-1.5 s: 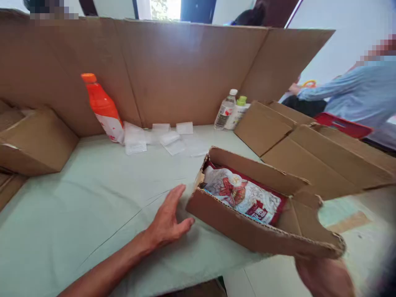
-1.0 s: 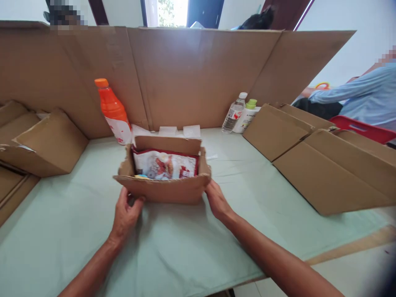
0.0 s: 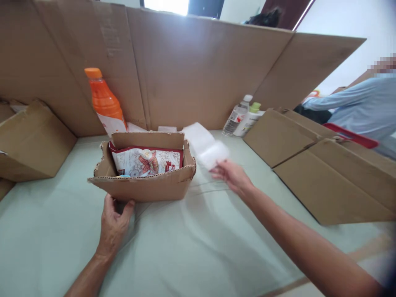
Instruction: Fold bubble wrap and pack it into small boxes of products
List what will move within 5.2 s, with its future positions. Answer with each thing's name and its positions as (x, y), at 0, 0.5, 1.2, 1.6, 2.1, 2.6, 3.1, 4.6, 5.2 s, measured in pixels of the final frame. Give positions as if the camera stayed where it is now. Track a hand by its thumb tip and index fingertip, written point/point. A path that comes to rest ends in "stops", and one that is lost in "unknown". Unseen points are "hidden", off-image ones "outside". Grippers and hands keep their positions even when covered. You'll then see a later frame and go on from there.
cardboard box with snack packets: (145, 169) (149, 171) (155, 154) (155, 157) (153, 154) stops
bubble wrap strip: (207, 147) (210, 177) (211, 208) (212, 232) (212, 232) (210, 227) (206, 237) (201, 267) (185, 274)
left hand: (132, 198)/(123, 192) (123, 198)/(117, 192) (123, 196)/(111, 180) (134, 182)/(122, 163) (133, 211)/(128, 190) (189, 275)/(198, 237) (189, 263)/(193, 232) (183, 270)/(187, 245) (181, 272)/(170, 229)
right hand: (214, 160)/(216, 162) (191, 204)/(189, 187) unknown

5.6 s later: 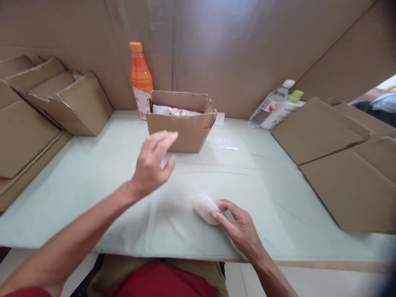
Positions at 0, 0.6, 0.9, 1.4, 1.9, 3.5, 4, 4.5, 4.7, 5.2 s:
cardboard box with snack packets: (181, 122) (167, 157) (162, 174) (160, 167) (182, 156) hidden (88, 141) stops
cardboard box with white carton: (353, 181) (353, 181) (353, 181) (353, 181) (353, 181) (353, 181) outside (320, 201) (234, 190) (188, 182)
bubble wrap strip: (209, 208) (232, 133) (153, 162) (150, 171) hidden hidden hidden hidden hidden hidden
left hand: (172, 157)/(177, 134) (135, 183)/(150, 183) (125, 196)/(138, 197) (114, 186)/(84, 157) (149, 175)/(146, 158) unknown
right hand: (214, 211)/(214, 209) (249, 148)/(254, 141) (167, 160)/(173, 162) (216, 140)/(215, 135) (200, 179)/(206, 175) (134, 210)/(133, 198) (391, 160)/outside (339, 201)/(346, 207) (267, 220)/(254, 213) (217, 222)/(218, 202)

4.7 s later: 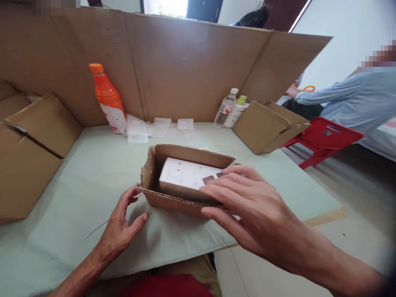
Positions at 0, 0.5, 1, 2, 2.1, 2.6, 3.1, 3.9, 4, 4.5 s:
cardboard box with white carton: (189, 181) (159, 180) (152, 140) (151, 143) (152, 144) (152, 141) (154, 145) (154, 144) stops
bubble wrap strip: (195, 140) (195, 140) (195, 140) (197, 146) (196, 157) (197, 174) (197, 174) (193, 171) (194, 175) (195, 178)
left hand: (143, 211)/(138, 188) (129, 209)/(125, 199) (141, 168)/(132, 163) (140, 170)/(133, 163) (140, 170)/(133, 163) (139, 169)/(133, 164) (140, 170)/(134, 162) (143, 184)/(130, 160) (149, 194)/(131, 169) (142, 166)/(131, 150)
right hand: (211, 199)/(205, 196) (193, 216)/(193, 198) (177, 167)/(177, 151) (206, 155)/(200, 156) (204, 169)/(198, 168) (202, 147)/(200, 139) (206, 144)/(203, 136) (203, 197)/(198, 198) (204, 202)/(198, 203) (205, 205)/(200, 207)

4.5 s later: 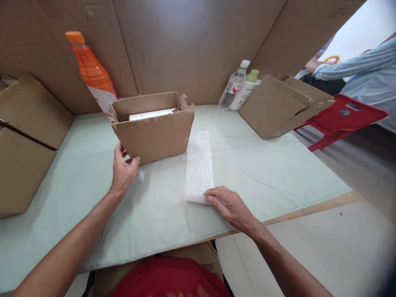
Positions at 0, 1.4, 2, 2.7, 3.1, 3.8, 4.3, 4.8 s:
bubble wrap strip: (199, 167) (200, 180) (199, 188) (196, 187) (194, 195) (187, 203) (200, 179) (140, 98)
left hand: (140, 157)/(128, 139) (189, 204)/(197, 200) (187, 213)/(196, 206) (187, 201)/(190, 189) (183, 206)/(190, 191) (182, 206)/(173, 182) (128, 149)/(114, 121) (118, 137)/(94, 109)
right hand: (209, 196)/(204, 198) (218, 211)/(212, 204) (215, 219)/(211, 211) (208, 213)/(205, 202) (208, 214)/(206, 199) (198, 214)/(197, 195) (205, 183)/(203, 176) (143, 90)/(151, 97)

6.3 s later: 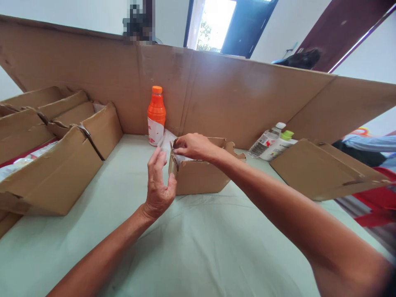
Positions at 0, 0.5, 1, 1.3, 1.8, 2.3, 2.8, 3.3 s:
cardboard box with white carton: (201, 167) (204, 168) (200, 185) (132, 149) (125, 132) (119, 134) stops
left hand: (171, 174)/(168, 152) (176, 187)/(171, 165) (173, 229)/(164, 195) (130, 182)/(114, 164) (128, 157)/(122, 149) (125, 163)/(119, 154) (148, 180)/(145, 177) (231, 281)/(239, 255)
right hand: (177, 150)/(177, 149) (226, 181)/(228, 169) (218, 190)/(216, 179) (148, 155)/(153, 142) (128, 157)/(137, 142) (127, 165)/(131, 158) (212, 198)/(212, 191) unknown

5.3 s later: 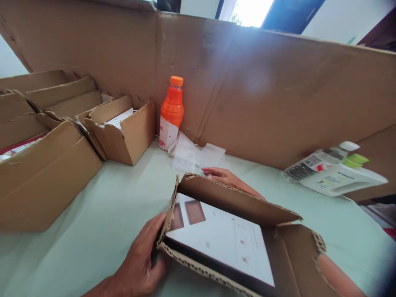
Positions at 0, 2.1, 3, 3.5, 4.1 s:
cardboard box with white carton: (238, 243) hidden (156, 199) (194, 190) (206, 174)
bubble wrap strip: (209, 159) (254, 229) stops
bubble wrap strip: hidden (213, 157) (245, 258) (248, 267) (248, 236)
right hand: (205, 172)/(203, 169) (212, 166)/(211, 168) outside/(248, 287) (228, 223)/(223, 196) (239, 266)/(232, 244)

